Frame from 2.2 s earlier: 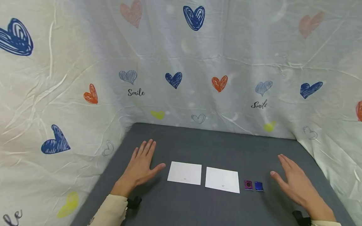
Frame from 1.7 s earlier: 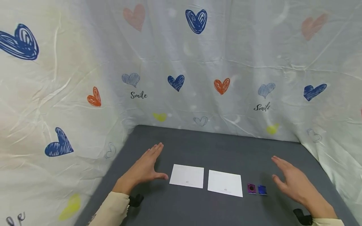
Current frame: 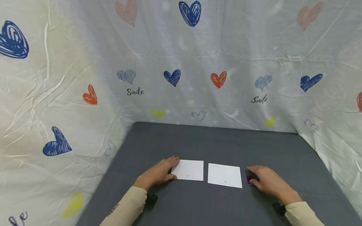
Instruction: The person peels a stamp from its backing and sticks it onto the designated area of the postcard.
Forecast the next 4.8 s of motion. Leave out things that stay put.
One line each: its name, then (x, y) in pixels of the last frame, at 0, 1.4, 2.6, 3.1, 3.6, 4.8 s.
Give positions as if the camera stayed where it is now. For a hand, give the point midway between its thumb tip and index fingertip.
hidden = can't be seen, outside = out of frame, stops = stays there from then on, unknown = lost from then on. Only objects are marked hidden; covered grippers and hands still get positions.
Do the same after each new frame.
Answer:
purple stamp: (249, 180) (251, 178) (224, 166) (212, 167) (208, 168) (203, 165)
right hand: (236, 173) (237, 174) (212, 162) (201, 163) (197, 164) (192, 160)

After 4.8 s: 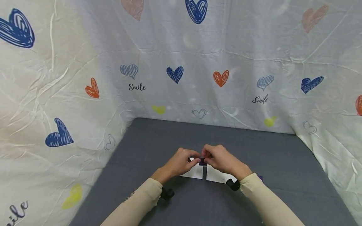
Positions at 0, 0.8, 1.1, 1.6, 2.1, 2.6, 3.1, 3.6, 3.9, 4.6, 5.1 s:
left hand: (190, 157) (187, 159) (187, 159) (188, 159) (188, 161) (188, 160) (187, 161) (188, 163) (187, 163) (185, 164) (184, 164)
right hand: (192, 158) (191, 161) (190, 162) (189, 161) (189, 161) (189, 161) (188, 162) (188, 163) (189, 163) (194, 160) (200, 158)

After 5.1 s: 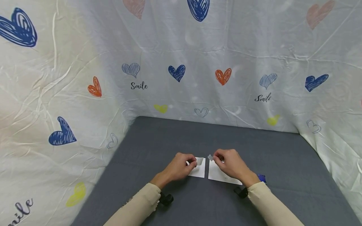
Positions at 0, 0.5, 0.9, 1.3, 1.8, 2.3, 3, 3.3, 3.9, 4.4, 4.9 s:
small white stamp backing paper: (210, 158) (223, 157) (231, 159) (244, 161) (258, 166) (265, 169) stops
right hand: (202, 157) (214, 157) (222, 158) (235, 160) (248, 165) (256, 167) (250, 160) (240, 158) (216, 159) (201, 161) (194, 164)

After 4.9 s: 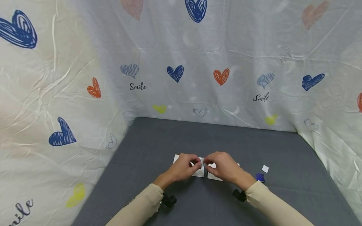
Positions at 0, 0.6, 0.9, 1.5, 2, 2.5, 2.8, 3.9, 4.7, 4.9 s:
left hand: (190, 163) (190, 162) (188, 161) (188, 157) (187, 151) (188, 152) (188, 153) stops
right hand: (193, 164) (193, 161) (194, 161) (193, 157) (192, 153) (192, 153) (192, 154) (192, 157) stops

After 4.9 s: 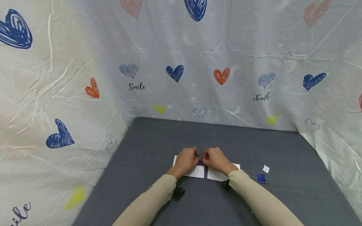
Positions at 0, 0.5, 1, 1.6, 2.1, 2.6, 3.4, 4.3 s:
left hand: (187, 156) (187, 159) (187, 160) (186, 160) (184, 155) (187, 152) (195, 157) (204, 167)
right hand: (193, 158) (192, 159) (192, 160) (192, 161) (197, 155) (211, 152) (232, 154) (245, 163)

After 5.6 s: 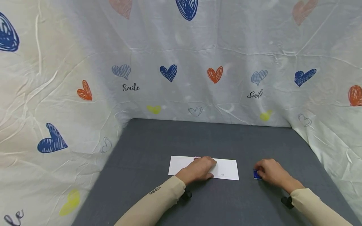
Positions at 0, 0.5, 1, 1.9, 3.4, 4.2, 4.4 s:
blue stamp: (257, 175) (256, 168) (247, 165) (227, 162) (212, 163) stops
left hand: (202, 169) (202, 169) (202, 164) (202, 158) (200, 159) (198, 156) (197, 157)
right hand: (243, 169) (242, 163) (233, 159) (216, 156) (205, 159) (202, 163) (201, 163)

